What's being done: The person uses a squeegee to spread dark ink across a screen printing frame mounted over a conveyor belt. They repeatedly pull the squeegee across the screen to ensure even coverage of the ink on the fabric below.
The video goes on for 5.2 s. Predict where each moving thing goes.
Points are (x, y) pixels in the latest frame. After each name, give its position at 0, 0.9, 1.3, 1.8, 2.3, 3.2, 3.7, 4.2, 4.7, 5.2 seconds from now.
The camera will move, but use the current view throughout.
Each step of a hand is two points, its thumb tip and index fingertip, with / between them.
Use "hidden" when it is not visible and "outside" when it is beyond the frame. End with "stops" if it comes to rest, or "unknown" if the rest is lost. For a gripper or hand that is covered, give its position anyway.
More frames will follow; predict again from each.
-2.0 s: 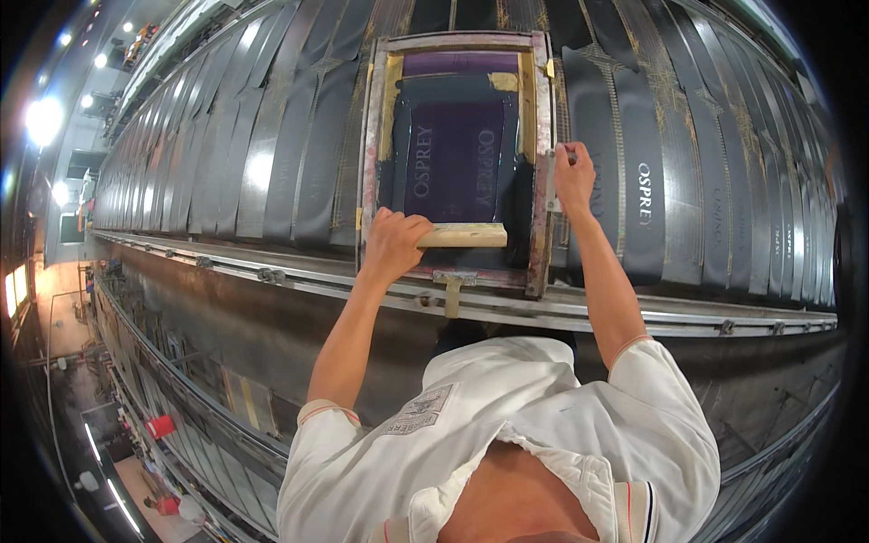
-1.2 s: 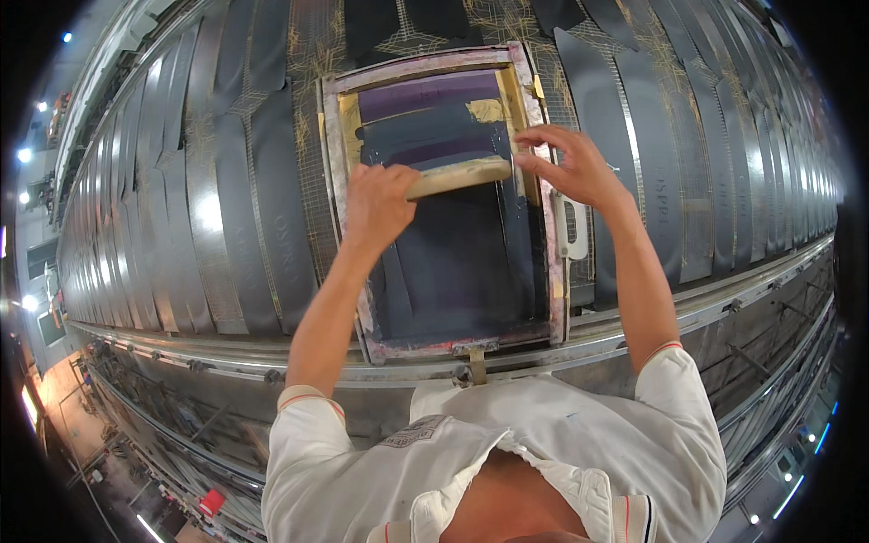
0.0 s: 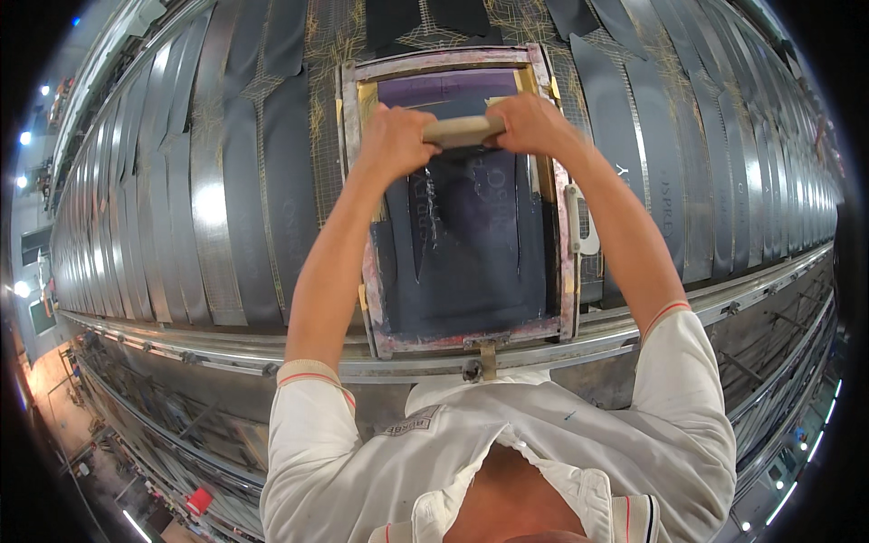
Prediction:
wooden-handled squeegee: (455, 132) (477, 293) (485, 294) (299, 319) (294, 310) (287, 278) (275, 201) (276, 173) (294, 309) (272, 312)
screen printing frame: (459, 201) (459, 201) (473, 185) (308, 207) (316, 213) (301, 223) (301, 223) (301, 223) (301, 223) (306, 207)
left hand: (437, 151)/(429, 132) (452, 304)/(450, 289) (446, 308)/(450, 294) (277, 333)/(276, 323) (270, 318)/(271, 302) (270, 284)/(267, 275) (259, 218)/(254, 206) (261, 191)/(254, 178) (276, 316)/(273, 308) (252, 319)/(251, 309)
right hand: (492, 143)/(497, 129) (527, 260)/(535, 232) (589, 158)/(590, 162) (380, 180)/(391, 182) (384, 187)/(396, 187) (317, 280)/(315, 268) (302, 204)/(304, 190) (301, 182)/(305, 165) (320, 263)/(333, 241) (366, 169)/(380, 172)

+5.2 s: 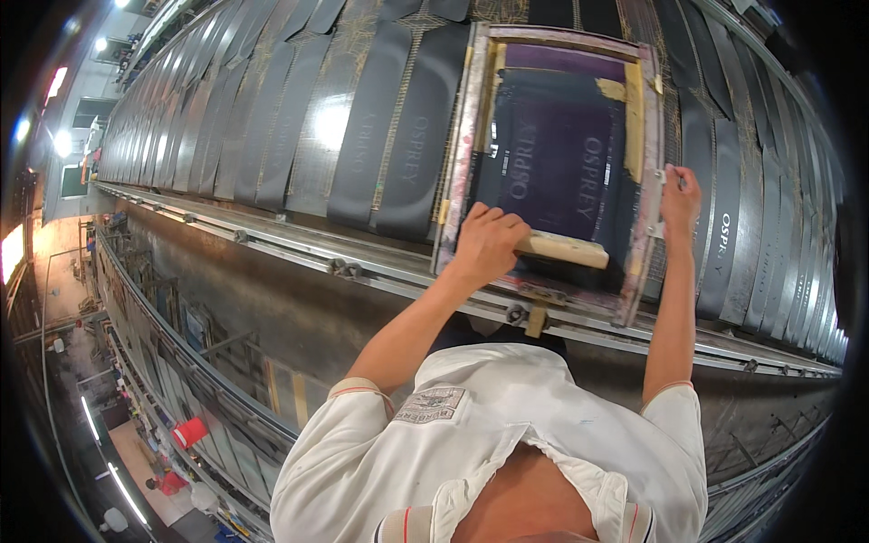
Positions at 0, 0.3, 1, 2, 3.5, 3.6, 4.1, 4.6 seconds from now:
wooden-handled squeegee: (551, 247) (423, 211) (388, 175) (380, 214) (380, 218) (383, 212) (267, 189) (257, 217)
screen printing frame: (557, 166) (447, 138) (410, 140) (388, 143) (410, 151) (419, 143) (300, 131) (303, 139)
left hand: (505, 247)/(521, 235) (390, 214)/(397, 203) (357, 174)/(367, 162) (358, 213)/(361, 204) (353, 217)/(357, 207) (351, 216)/(357, 206) (255, 197)/(253, 187) (243, 216)/(246, 209)
right hand: (664, 168)/(663, 175) (548, 136)/(552, 143) (499, 133)/(510, 131) (407, 220)/(405, 211) (513, 134)/(523, 140) (514, 128)/(521, 136) (358, 113)/(367, 117) (351, 117)/(360, 120)

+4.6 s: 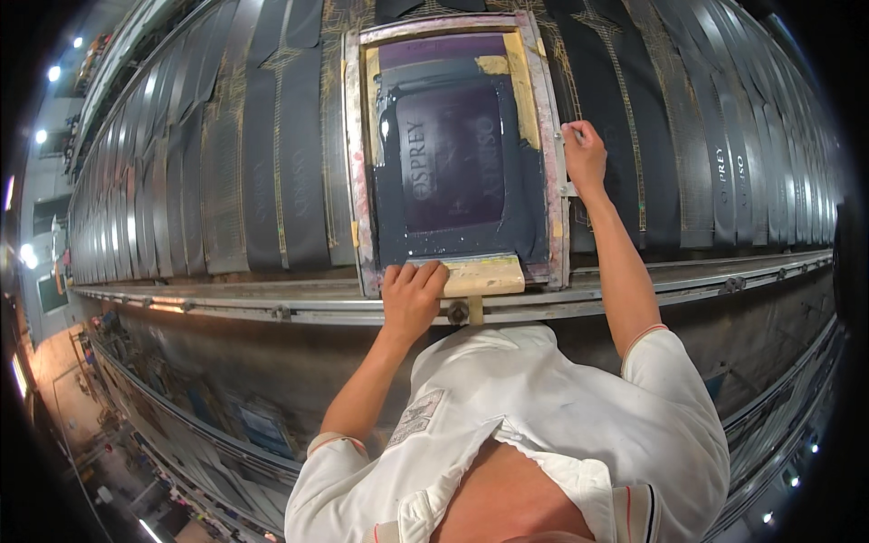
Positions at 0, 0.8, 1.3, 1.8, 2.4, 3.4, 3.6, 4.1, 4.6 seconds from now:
wooden-handled squeegee: (467, 277) (450, 87) (468, 233) (451, 75) (465, 230) (287, 248) (290, 274) (288, 223) (280, 136)
screen printing frame: (454, 155) (456, 157) (456, 157) (456, 157) (456, 157) (310, 167) (305, 171) (308, 174) (312, 179)
left hand: (429, 282)/(442, 270) (429, 103)/(422, 88) (437, 239)/(437, 230) (430, 88)/(423, 76) (427, 235)/(433, 227) (274, 258)/(270, 250) (266, 280)/(267, 270) (263, 234)/(267, 217) (268, 151)/(264, 142)
right hand: (563, 126)/(566, 129) (479, 98)/(483, 84) (498, 232)/(499, 222) (479, 86)/(483, 74) (496, 239)/(496, 215) (391, 133)/(401, 137) (379, 132)/(388, 135) (383, 149)/(397, 145) (434, 270)/(436, 259)

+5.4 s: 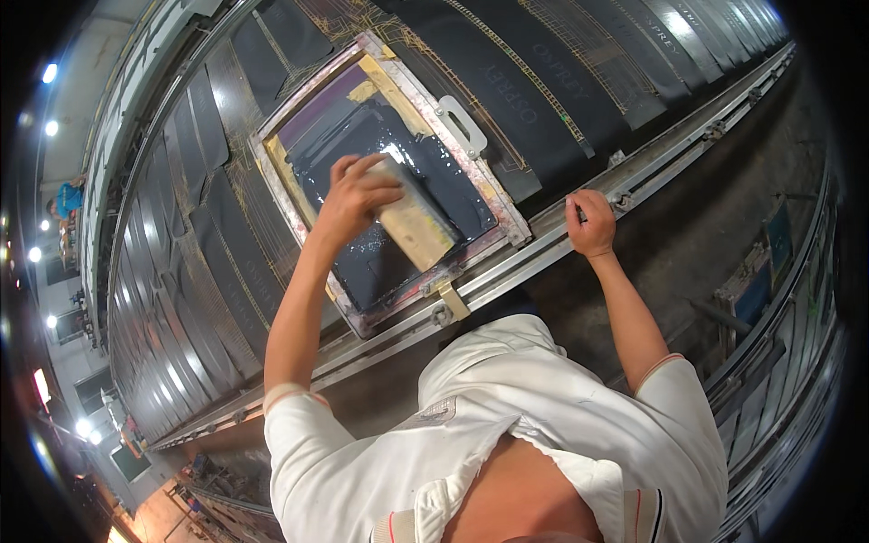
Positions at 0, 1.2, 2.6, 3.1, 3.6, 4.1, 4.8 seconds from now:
wooden-handled squeegee: (407, 214) (328, 262) (340, 135) (410, 250) (347, 145) (338, 130) (410, 237)
left hand: (376, 203)/(397, 193) (347, 280)/(338, 287) (328, 163)/(320, 156) (391, 271)/(385, 257) (336, 172)/(325, 166) (328, 156)/(317, 146) (395, 260)/(382, 247)
right hand: (569, 199)/(570, 198) (574, 200)/(574, 198) (370, 128)/(366, 118) (447, 230)/(431, 223) (381, 139)/(378, 127) (369, 124)/(370, 112) (449, 95)/(458, 87)

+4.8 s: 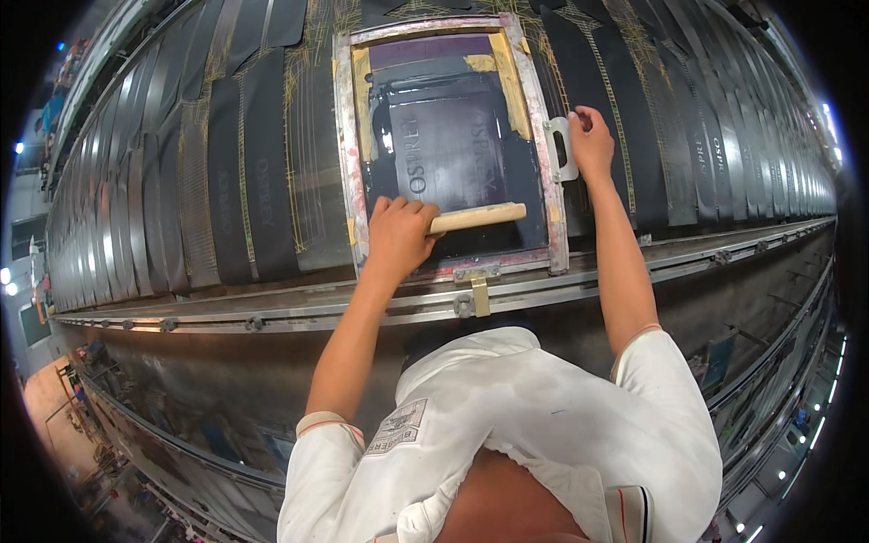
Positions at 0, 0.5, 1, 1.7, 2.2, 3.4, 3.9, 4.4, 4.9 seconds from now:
wooden-handled squeegee: (466, 219) (428, 224) (256, 264) (251, 179) (251, 127) (256, 123) (260, 239) (266, 258) (202, 265)
screen printing frame: (448, 152) (419, 136) (275, 176) (283, 184) (279, 188) (279, 188) (279, 188) (300, 177) (233, 188)
left hand: (438, 233)/(433, 215) (387, 244)/(388, 228) (240, 279)/(235, 268) (230, 200)/(231, 182) (237, 147)/(235, 134) (241, 144)/(241, 126) (245, 248)/(238, 239) (249, 271)/(246, 257) (191, 275)/(188, 265)
right hand: (559, 116)/(565, 114) (530, 94)/(534, 98) (340, 133)/(350, 132) (340, 150)/(352, 148) (269, 132)/(278, 117) (273, 129)/(280, 113) (283, 241)/(281, 228) (354, 133)/(371, 129) (260, 156)/(271, 150)

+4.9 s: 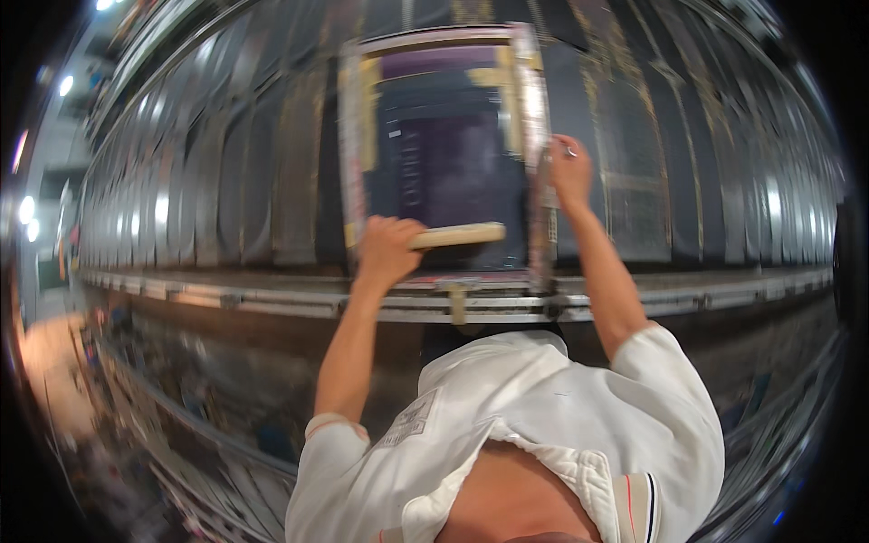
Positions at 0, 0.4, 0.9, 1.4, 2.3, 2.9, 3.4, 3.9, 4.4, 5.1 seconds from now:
wooden-handled squeegee: (447, 238) (382, 266) (381, 219) (379, 112) (381, 182) (386, 112) (382, 239) (381, 238) (253, 251) (252, 176)
screen printing frame: (447, 160) (392, 167) (397, 171) (393, 174) (393, 174) (393, 174) (393, 174) (406, 168) (277, 181) (251, 187)
left hand: (417, 248)/(421, 234) (348, 280)/(357, 261) (349, 230)/(359, 209) (362, 126)/(360, 114) (359, 192)/(357, 182) (369, 129)/(365, 115) (355, 247)/(360, 232) (350, 250)/(353, 235) (239, 262)/(237, 250) (235, 187)/(237, 176)
right hand: (550, 138)/(552, 137) (476, 137)/(480, 136) (481, 149)/(487, 148) (403, 117)/(411, 103) (411, 190)/(417, 177) (409, 122)/(412, 109) (407, 230)/(417, 207) (496, 130)/(500, 137) (332, 149)/(341, 152) (308, 160)/(322, 154)

